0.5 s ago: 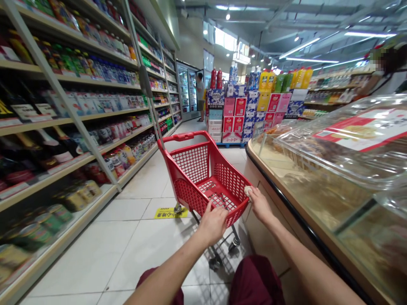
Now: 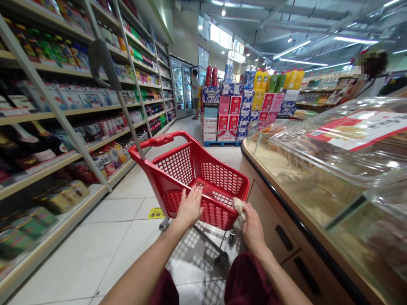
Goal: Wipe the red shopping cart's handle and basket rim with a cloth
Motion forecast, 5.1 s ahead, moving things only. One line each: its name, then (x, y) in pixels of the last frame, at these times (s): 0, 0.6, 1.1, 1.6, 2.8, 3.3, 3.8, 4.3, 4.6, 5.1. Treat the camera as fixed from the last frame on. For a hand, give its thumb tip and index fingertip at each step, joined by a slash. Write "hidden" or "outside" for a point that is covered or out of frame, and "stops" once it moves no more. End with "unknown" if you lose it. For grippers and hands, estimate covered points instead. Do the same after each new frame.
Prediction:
red shopping cart: (194, 182) (187, 185) (185, 184) (185, 184) (190, 186) (187, 186) (191, 187) (189, 187) (191, 184) (190, 183)
small white cloth: (238, 206) (225, 199) (214, 199) (218, 197) (240, 192) (213, 194) (196, 191) (207, 189) (210, 189) (250, 191)
left hand: (204, 207)/(205, 191) (206, 212)/(203, 191) (191, 206)/(194, 190) (186, 209)/(188, 190) (183, 207)/(183, 189) (184, 207)/(184, 190) (141, 195)/(138, 177) (153, 199)/(153, 182) (175, 201)/(178, 184) (184, 205)/(187, 187)
right hand: (244, 222)/(237, 205) (232, 214)/(225, 198) (228, 210)/(219, 194) (229, 204)/(223, 190) (240, 198)/(235, 188) (223, 202)/(215, 190) (201, 194)/(194, 185) (210, 195)/(204, 183) (215, 194)/(207, 184) (249, 198)/(245, 187)

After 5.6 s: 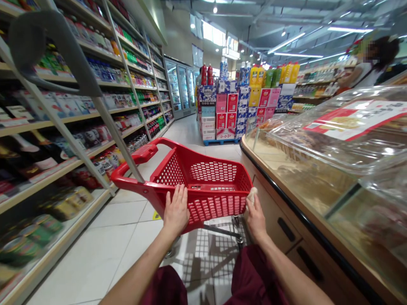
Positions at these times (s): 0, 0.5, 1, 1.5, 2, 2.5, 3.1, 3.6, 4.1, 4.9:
small white cloth: (252, 195) (242, 214) (225, 206) (206, 199) (197, 211) (167, 207) (175, 201) (208, 212) (227, 193) (249, 192)
left hand: (185, 208)/(186, 188) (186, 208)/(187, 189) (186, 210)/(187, 190) (185, 211)/(186, 191) (171, 211)/(174, 191) (132, 198)/(132, 178) (144, 203)/(142, 183) (167, 204)/(169, 186) (186, 206)/(189, 189) (183, 208)/(188, 190)
right hand: (254, 212)/(247, 200) (246, 220)/(236, 213) (229, 219)/(220, 211) (212, 215)/(203, 207) (197, 222)/(189, 217) (168, 219)/(160, 214) (179, 216)/(169, 211) (209, 219)/(201, 214) (231, 213)/(224, 205) (250, 202)/(242, 189)

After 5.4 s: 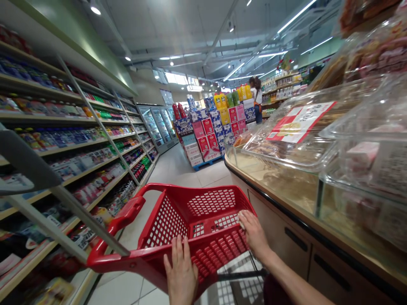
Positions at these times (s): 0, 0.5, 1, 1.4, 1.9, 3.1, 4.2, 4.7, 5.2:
small white cloth: (241, 219) (227, 225) (215, 230) (227, 226) (211, 236) (184, 252) (168, 248) (154, 247) (164, 244)
left hand: (187, 262)/(186, 239) (189, 261)/(185, 239) (194, 258)/(194, 235) (223, 233)/(226, 227) (208, 241)/(211, 233) (174, 254)/(183, 241) (163, 251)/(169, 237) (149, 253)/(154, 239) (161, 253)/(168, 237)
right hand: (248, 227)/(236, 215) (237, 231)/(226, 222) (224, 236)/(217, 221) (230, 230)/(225, 216) (236, 228)/(230, 220) (240, 228)/(235, 220) stops

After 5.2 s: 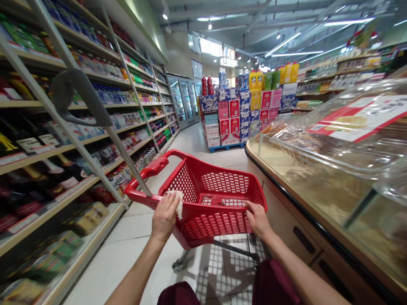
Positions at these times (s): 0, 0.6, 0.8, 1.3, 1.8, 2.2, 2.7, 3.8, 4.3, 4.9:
small white cloth: (178, 202) (182, 204) (216, 210) (214, 210) (213, 209) (207, 206) (257, 202) (254, 200) (262, 195) (244, 197)
left hand: (174, 208)/(182, 197) (176, 207)/(183, 197) (211, 212)/(217, 205) (209, 212)/(214, 204) (208, 213)/(214, 205) (207, 215)/(205, 197) (197, 204)/(198, 202) (203, 206)/(204, 206) (207, 206)/(208, 205) (209, 206)/(208, 206)
right hand: (249, 211)/(244, 203) (250, 210)/(245, 202) (249, 211)/(244, 202) (249, 210)/(244, 202) (250, 211)/(244, 203) (210, 215)/(207, 200) (262, 212)/(253, 204) (262, 209)/(255, 198) (269, 203)/(260, 195) (258, 210)/(247, 198)

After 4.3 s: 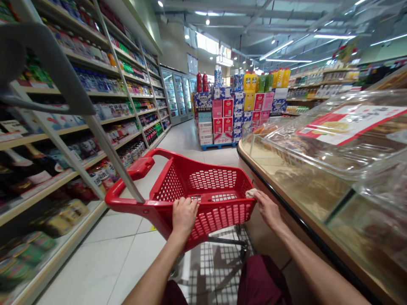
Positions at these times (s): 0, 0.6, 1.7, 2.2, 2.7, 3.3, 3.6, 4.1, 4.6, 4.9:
small white cloth: (251, 193) (234, 196) (246, 194) (245, 194) (237, 191) (153, 196) (112, 127) (130, 172) (117, 127) (139, 176)
left hand: (197, 204)/(197, 203) (198, 204)/(198, 204) (201, 204)/(201, 204) (197, 204)/(199, 204) (148, 204)/(140, 193) (151, 203)/(151, 194) (152, 206)/(148, 198) (148, 207)/(143, 190) stops
right hand: (257, 201)/(249, 194) (246, 208)/(237, 196) (254, 204)/(243, 192) (251, 205)/(243, 191) (245, 202)/(238, 187) (162, 210)/(152, 197) (137, 156)/(103, 139) (152, 182)/(133, 176) (148, 142)/(117, 135) (156, 179)/(134, 178)

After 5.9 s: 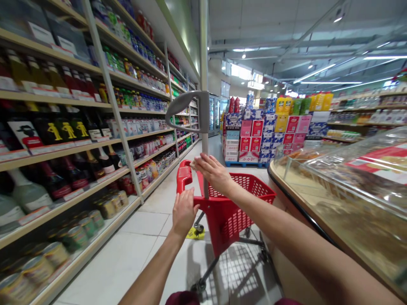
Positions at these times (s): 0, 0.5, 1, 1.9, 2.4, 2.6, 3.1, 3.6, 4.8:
red shopping cart: (224, 205) (225, 199) (222, 197) (214, 197) (210, 198) (208, 197) (217, 200) stops
small white cloth: (194, 165) (216, 207) (226, 217) (237, 192) (240, 193) (230, 195) (227, 189) (246, 194) (176, 184)
left hand: (197, 204)/(195, 189) (204, 208)/(206, 194) (213, 208)/(217, 196) (214, 201)/(212, 196) (218, 205)/(218, 197) (204, 193)/(203, 186) (223, 200)/(224, 191) (248, 201)/(246, 187) (182, 189)/(185, 183)
right hand: (206, 175)/(193, 169) (225, 219)/(217, 209) (232, 225)/(225, 214) (250, 197)/(243, 187) (247, 198)/(236, 193) (240, 202)/(228, 193) (231, 201)/(224, 192) (249, 198)/(250, 180) (252, 200)/(247, 202)

